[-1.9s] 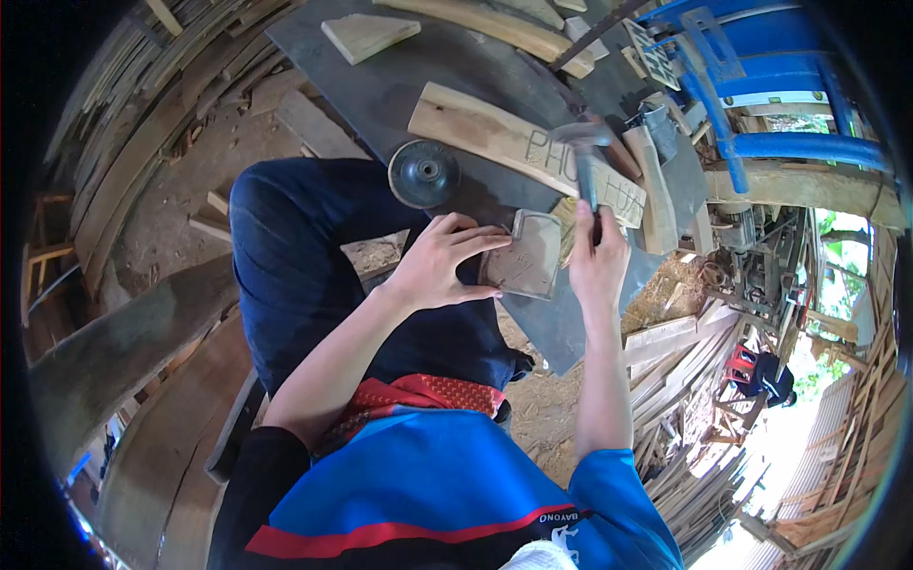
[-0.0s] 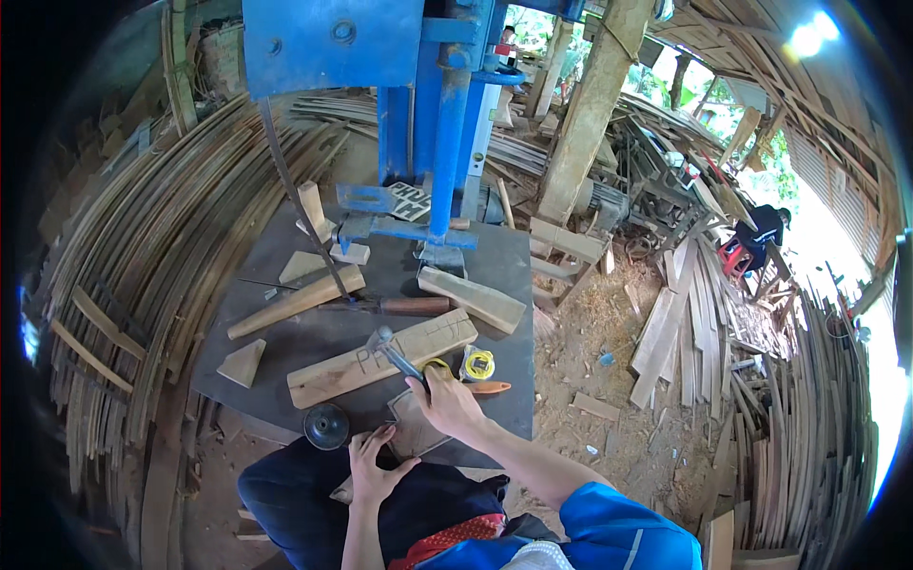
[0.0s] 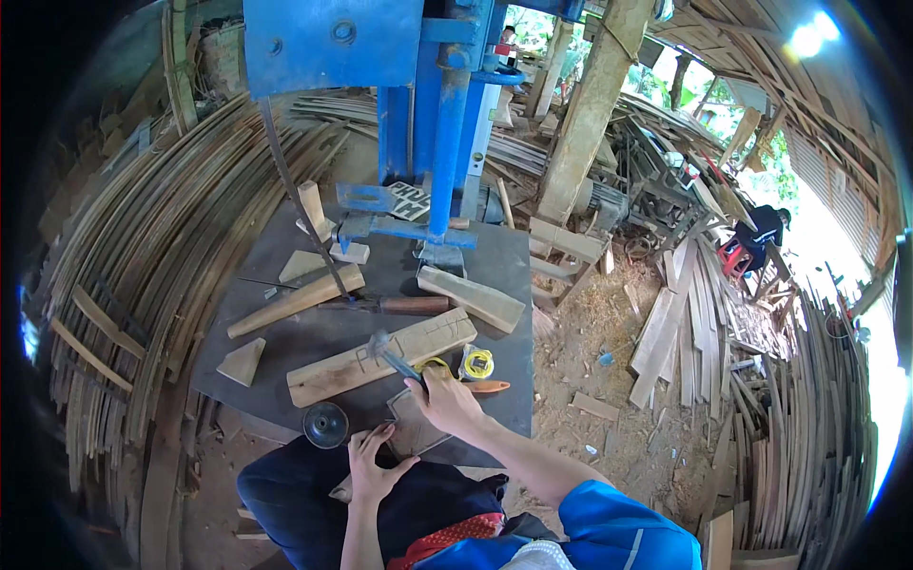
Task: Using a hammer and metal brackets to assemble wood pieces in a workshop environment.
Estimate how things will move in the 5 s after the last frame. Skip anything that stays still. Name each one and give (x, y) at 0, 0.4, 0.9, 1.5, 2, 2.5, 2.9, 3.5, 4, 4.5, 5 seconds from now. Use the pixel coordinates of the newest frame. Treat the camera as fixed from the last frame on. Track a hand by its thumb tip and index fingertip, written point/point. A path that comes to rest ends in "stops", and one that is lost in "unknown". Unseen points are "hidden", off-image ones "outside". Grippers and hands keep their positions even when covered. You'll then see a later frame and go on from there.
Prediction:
hammer with dark handle: (402, 366) (401, 355) (412, 360) (425, 348) (423, 360) (413, 358) (423, 355) (404, 348) (425, 344) (425, 358) (416, 356)
right hand: (411, 378)/(429, 383) (412, 373)/(428, 374) (423, 379)/(439, 380) (425, 369)/(440, 376) (429, 379)/(451, 384) (420, 376)/(439, 380) (423, 377)/(440, 383) (406, 368)/(432, 377) (427, 368)/(441, 366) (429, 374)/(443, 379) (422, 372)/(436, 372)

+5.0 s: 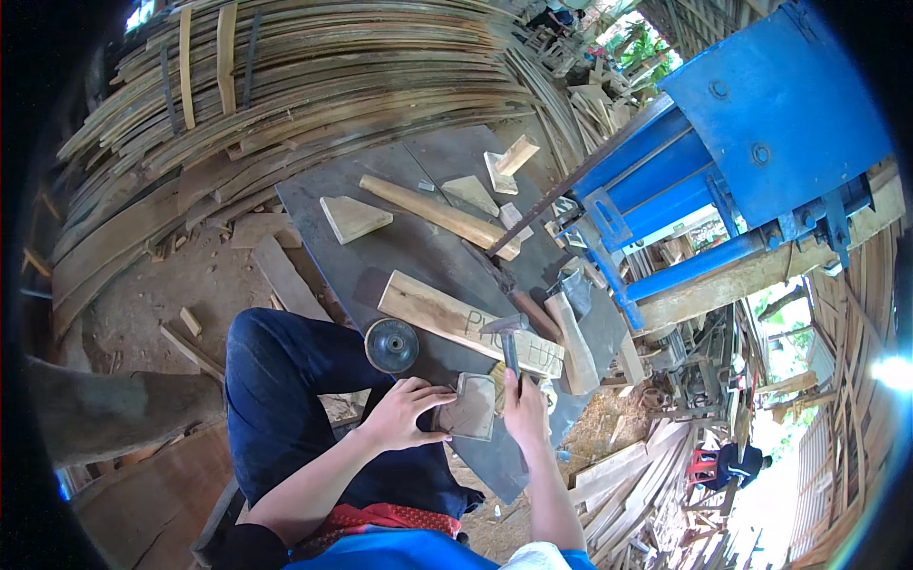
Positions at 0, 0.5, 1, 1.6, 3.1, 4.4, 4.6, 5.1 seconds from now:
hammer with dark handle: (511, 355) (506, 351) (500, 363) (518, 422) (530, 402) (467, 419) (469, 415) (472, 382)
notched square wooden block: (468, 406) (466, 404) (466, 408) (445, 393) (443, 393) (437, 403) stops
left hand: (448, 438)/(456, 397) (447, 436)/(454, 394) (446, 439)/(452, 391) (449, 426)/(467, 345) (453, 398)/(413, 351) (429, 401)/(434, 368) (437, 407)/(440, 356) (454, 425)/(418, 356)
right hand: (509, 373)/(510, 379) (507, 368)/(512, 382) (496, 387)/(503, 395) (501, 439)/(508, 455) (520, 412)/(529, 425) (455, 426)/(457, 439) (461, 423)/(460, 434) (471, 392)/(474, 411)

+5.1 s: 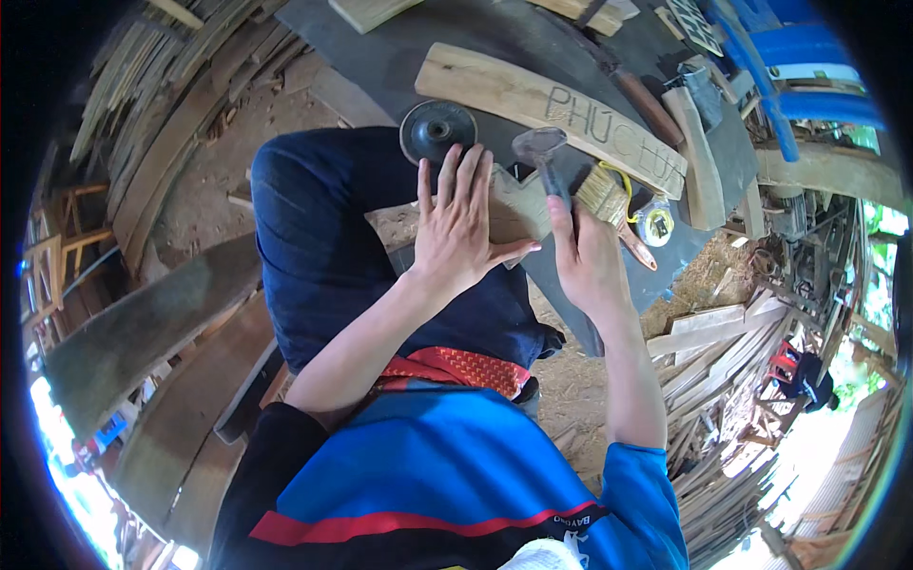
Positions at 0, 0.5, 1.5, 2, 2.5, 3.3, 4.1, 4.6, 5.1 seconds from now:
hammer with dark handle: (555, 187) (570, 173) (589, 275) (601, 280) (608, 295) (614, 297) (623, 268) (605, 260) (614, 266)
notched square wooden block: (516, 211) (525, 209) (533, 206) (538, 209) (550, 213) (549, 224) (559, 207) (540, 206) (545, 201)
left hand: (533, 244)/(483, 152) (541, 247)/(489, 157) (531, 220)/(540, 191) (533, 226)/(535, 203) (538, 228)/(539, 207) (539, 242)/(536, 219) (552, 221)/(556, 196) (540, 223)/(539, 202) (543, 215)/(558, 187)
right hand: (551, 200)/(559, 228) (562, 195)/(578, 228) (576, 286)/(584, 299) (580, 284)/(582, 300) (588, 299)/(588, 305) (594, 302)/(594, 315) (597, 282)/(592, 303) (576, 276)/(579, 286) (582, 279)/(586, 296)

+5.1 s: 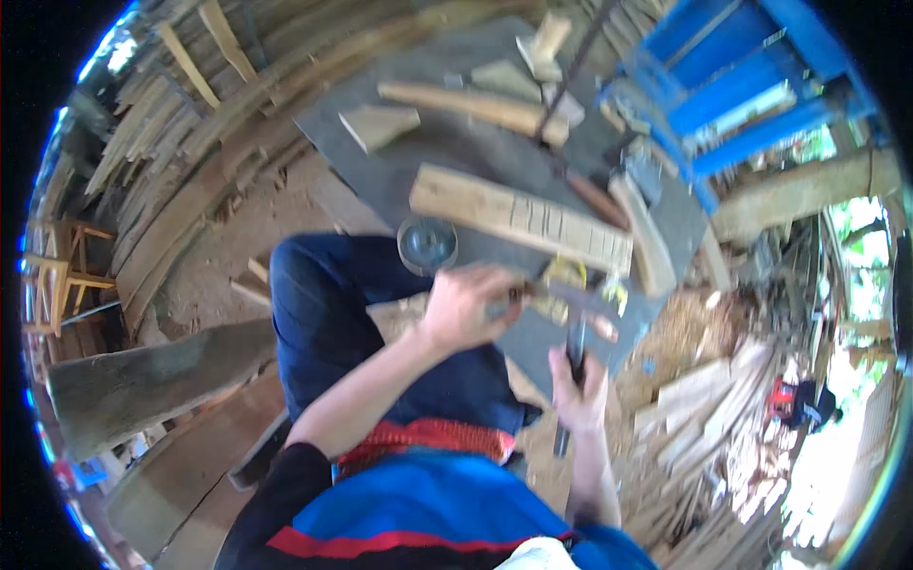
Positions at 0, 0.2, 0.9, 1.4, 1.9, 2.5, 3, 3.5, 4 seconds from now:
hammer with dark handle: (576, 339) (571, 328) (576, 327) (569, 332) (583, 339) (580, 339) (605, 343) (568, 351) (564, 352)
notched square wooden block: (514, 292) (515, 282) (523, 288) (523, 289) (528, 295) (531, 295) (533, 286) (465, 230) (435, 152)
left hand: (513, 304)/(523, 280) (517, 296)/(519, 272) (533, 298)/(529, 279) (531, 294)/(527, 281) (537, 302)/(534, 290) (540, 304)/(534, 281) (533, 300)/(525, 280) (450, 215)/(436, 211) (424, 116)/(407, 132)
right hand: (550, 353)/(556, 368) (546, 342)/(552, 356) (567, 339)/(559, 364) (568, 353)/(571, 363) (574, 354)/(568, 369) (578, 356)/(571, 371) (585, 361)/(580, 378) (551, 358)/(551, 373) (539, 365)/(545, 376)

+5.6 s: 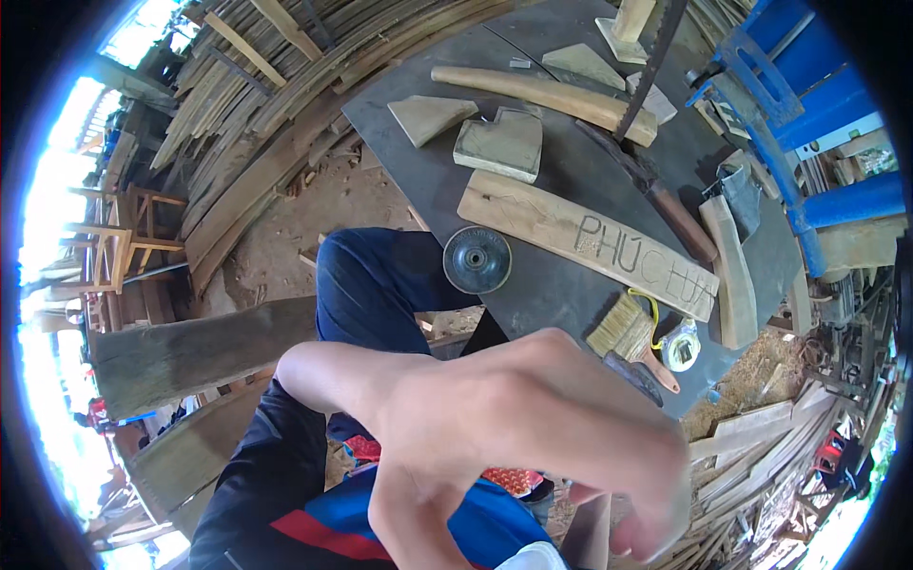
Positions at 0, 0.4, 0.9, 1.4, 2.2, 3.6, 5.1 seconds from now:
hammer with dark handle: (625, 388) (623, 375) (598, 392) (596, 405) (614, 390) (615, 372) (547, 202)
small metal fastener: hidden hidden hidden hidden (469, 172) (510, 191) (516, 191)
left hand: outside/(641, 559) (690, 549)/(673, 508) (486, 49)/(489, 47) (501, 53)/(500, 50) (469, 179)/(466, 170) (507, 196)/(502, 185) (511, 194)/(508, 183)
right hand: (582, 419)/(588, 425) (581, 414)/(587, 417) (570, 409)/(578, 412) (565, 415)/(576, 420) (585, 400)/(591, 406) (601, 377)/(598, 387) (539, 226)/(568, 245)

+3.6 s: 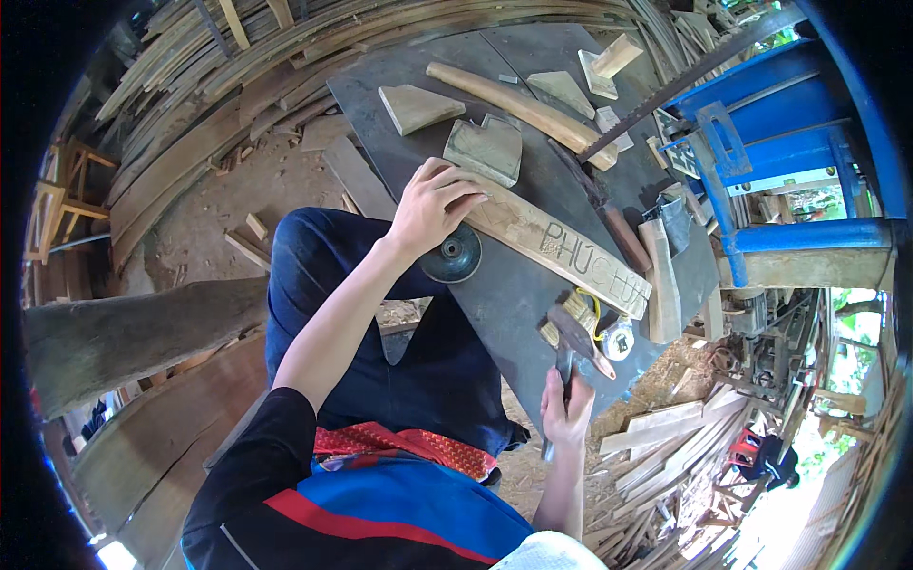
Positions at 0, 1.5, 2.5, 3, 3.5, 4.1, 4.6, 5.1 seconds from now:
hammer with dark handle: (565, 365) (528, 212) (550, 202) (534, 207) (526, 219) (551, 207) (540, 220) (565, 211)
right hand: (554, 369)/(548, 379) (522, 232)/(539, 252) (542, 226)/(556, 246) (524, 221)/(538, 241) (519, 236)/(532, 262) (534, 235)/(546, 258) (529, 241)/(542, 264) (537, 231)/(541, 257)

